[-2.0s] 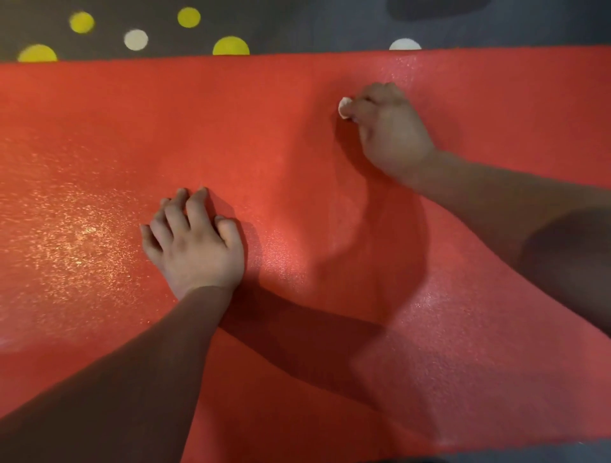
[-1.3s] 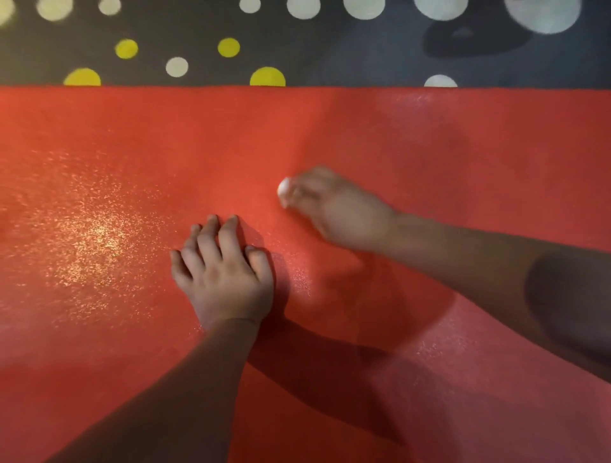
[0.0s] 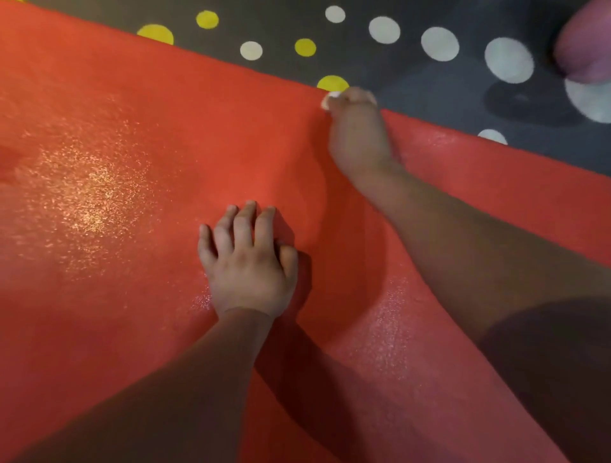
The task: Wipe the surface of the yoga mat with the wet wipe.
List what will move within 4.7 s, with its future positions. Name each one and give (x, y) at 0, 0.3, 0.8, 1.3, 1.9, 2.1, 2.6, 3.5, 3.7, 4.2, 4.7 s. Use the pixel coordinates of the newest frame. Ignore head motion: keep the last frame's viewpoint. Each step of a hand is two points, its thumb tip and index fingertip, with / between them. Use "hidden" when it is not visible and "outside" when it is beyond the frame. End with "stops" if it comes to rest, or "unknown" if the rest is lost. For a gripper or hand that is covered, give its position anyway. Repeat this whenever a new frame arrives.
crumpled white wet wipe: (329, 100) (362, 101) (452, 136) (409, 189) (425, 295) (335, 403) (292, 333) (261, 245) (267, 212) (274, 159) (350, 103)
left hand: (278, 245)/(262, 210) (279, 244)/(264, 210) (278, 242)/(264, 211) (277, 247)/(267, 214) (255, 299)/(252, 257) (245, 308)/(229, 261) (234, 302)/(196, 212) (220, 294)/(185, 196) stops
right hand: (345, 122)/(328, 112) (384, 115)/(366, 104) (464, 162)/(449, 145) (423, 210)/(407, 194) (438, 323)/(424, 299) (346, 425)/(332, 407) (313, 346)/(299, 332) (278, 268)/(259, 255) (274, 224)/(271, 215) (284, 172)/(278, 169) (360, 112)/(360, 115)

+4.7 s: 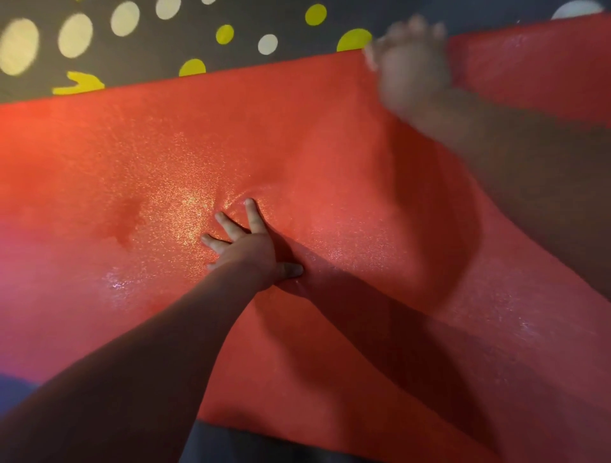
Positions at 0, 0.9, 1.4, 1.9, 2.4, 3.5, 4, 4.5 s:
crumpled white wet wipe: (370, 53) (308, 50) (281, 58) (286, 72) (314, 125) (292, 182) (307, 213) (326, 264)
left hand: (299, 273)/(249, 196) (301, 273)/(248, 197) (303, 272)/(249, 198) (301, 272)/(248, 196) (298, 282)/(249, 207) (251, 317)/(223, 242) (251, 315)/(219, 258) (246, 343)/(229, 281)
right hand: (383, 59)/(386, 61) (325, 56)/(327, 54) (296, 61)/(298, 58) (304, 80)/(297, 72) (327, 130)/(318, 121) (298, 202)/(298, 180) (319, 228)/(313, 210) (347, 283)/(330, 263)

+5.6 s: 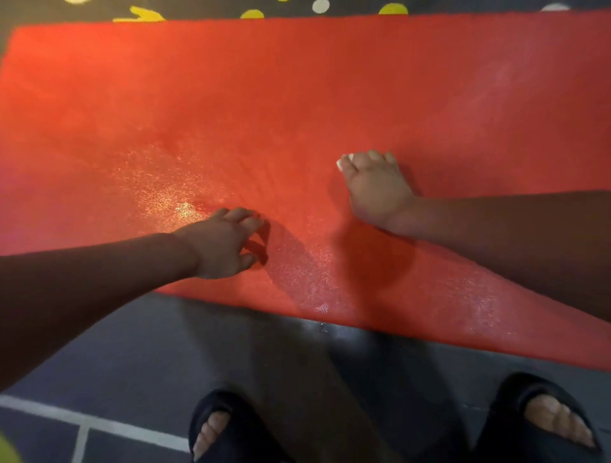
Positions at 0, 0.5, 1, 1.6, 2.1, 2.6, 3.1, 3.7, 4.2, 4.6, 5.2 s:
crumpled white wet wipe: (343, 163) (326, 150) (322, 130) (296, 135) (290, 173) (302, 231) (322, 287) (275, 290) (244, 254) (234, 287) (226, 262)
left hand: (255, 259)/(263, 216) (258, 267)/(258, 207) (257, 269)/(242, 200) (251, 264)/(233, 195) (236, 261)/(228, 201) (243, 279)/(259, 234) (247, 280)/(262, 233) (212, 265)/(212, 223) (215, 268)/(203, 215) (192, 253)/(185, 215) (187, 247)/(181, 220)
right hand: (355, 184)/(343, 159) (341, 169)/(330, 146) (334, 141)/(326, 121) (310, 150)/(296, 134) (311, 192)/(291, 175) (326, 249)/(303, 233) (349, 296)/(320, 283) (302, 290)/(279, 287) (263, 255)/(252, 253) (256, 288)/(243, 284) (245, 263)/(239, 262)

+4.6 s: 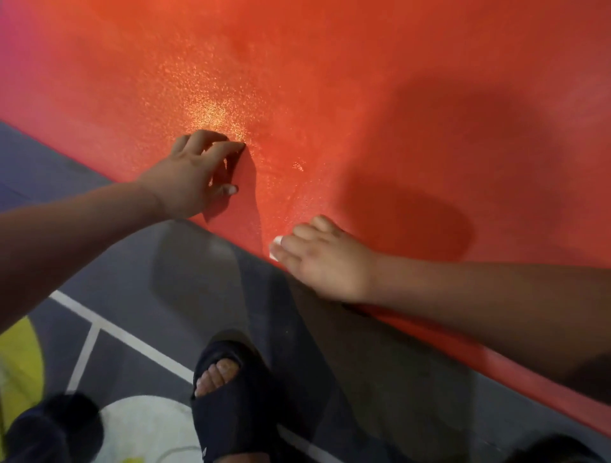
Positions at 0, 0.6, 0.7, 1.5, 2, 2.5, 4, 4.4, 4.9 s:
crumpled white wet wipe: (276, 246) (274, 214) (313, 129) (374, 98) (380, 59) (398, 13) (347, 11) (373, 0) (405, 1)
left hand: (236, 191)/(238, 143) (233, 183)/(232, 148) (238, 180)/(232, 156) (321, 91)/(320, 56) (330, 54)/(325, 24) (329, 56)/(324, 24) (326, 59)/(321, 25) stops
right hand: (302, 257)/(285, 244) (296, 223)/(286, 218) (330, 143)/(317, 133) (392, 126)/(367, 99) (397, 85)/(374, 65) (417, 37)/(391, 21) (368, 28)/(344, 18) (395, 21)/(370, 9) (421, 25)/(401, 13)

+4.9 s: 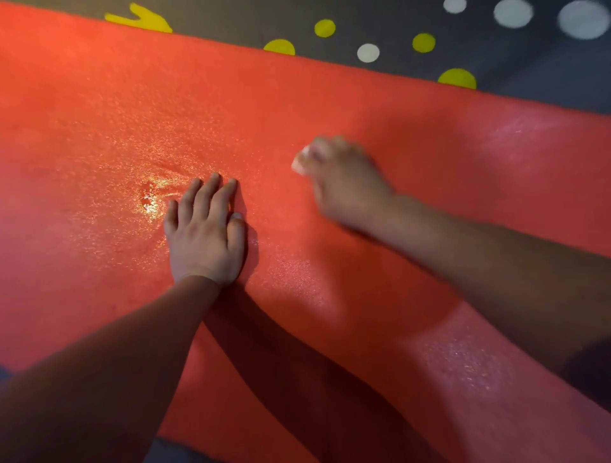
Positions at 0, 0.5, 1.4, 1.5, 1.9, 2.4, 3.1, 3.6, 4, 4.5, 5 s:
crumpled white wet wipe: (301, 160) (344, 155) (384, 127) (363, 148) (401, 115) (349, 175) (389, 81) (273, 73) (267, 55) (307, 170) (318, 78)
right hand: (319, 181)/(300, 167) (366, 137)/(364, 140) (393, 134)/(387, 129) (373, 159)/(365, 150) (407, 119)/(408, 117) (362, 187)/(352, 176) (403, 89)/(404, 81) (283, 82)/(278, 74) (280, 64)/(274, 62) (310, 174)/(297, 167) (322, 85)/(318, 77)

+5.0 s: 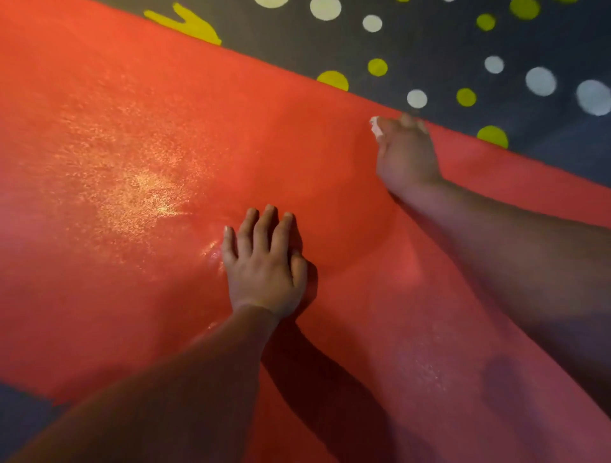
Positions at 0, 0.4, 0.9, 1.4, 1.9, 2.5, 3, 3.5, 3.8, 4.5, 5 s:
crumpled white wet wipe: (376, 127) (347, 127) (268, 268) (259, 304) (269, 333) (276, 299) (250, 361) (238, 318) (216, 383) (199, 290) (203, 277)
left hand: (294, 254)/(283, 216) (290, 255)/(279, 222) (227, 296)/(209, 266) (237, 330)/(196, 265) (233, 330)/(197, 262) (232, 330)/(198, 263) (198, 341)/(198, 268) (198, 342)/(161, 262) (198, 341)/(115, 294) (154, 368)/(102, 314) (147, 371)/(103, 316)
right hand: (381, 136)/(373, 124) (358, 134)/(343, 122) (282, 277)/(267, 271) (285, 314)/(265, 309) (306, 349)/(276, 338) (303, 310)/(280, 303) (274, 363)/(260, 359) (262, 327)/(245, 323) (247, 388)/(222, 380) (224, 296)/(208, 289) (223, 284)/(203, 272)

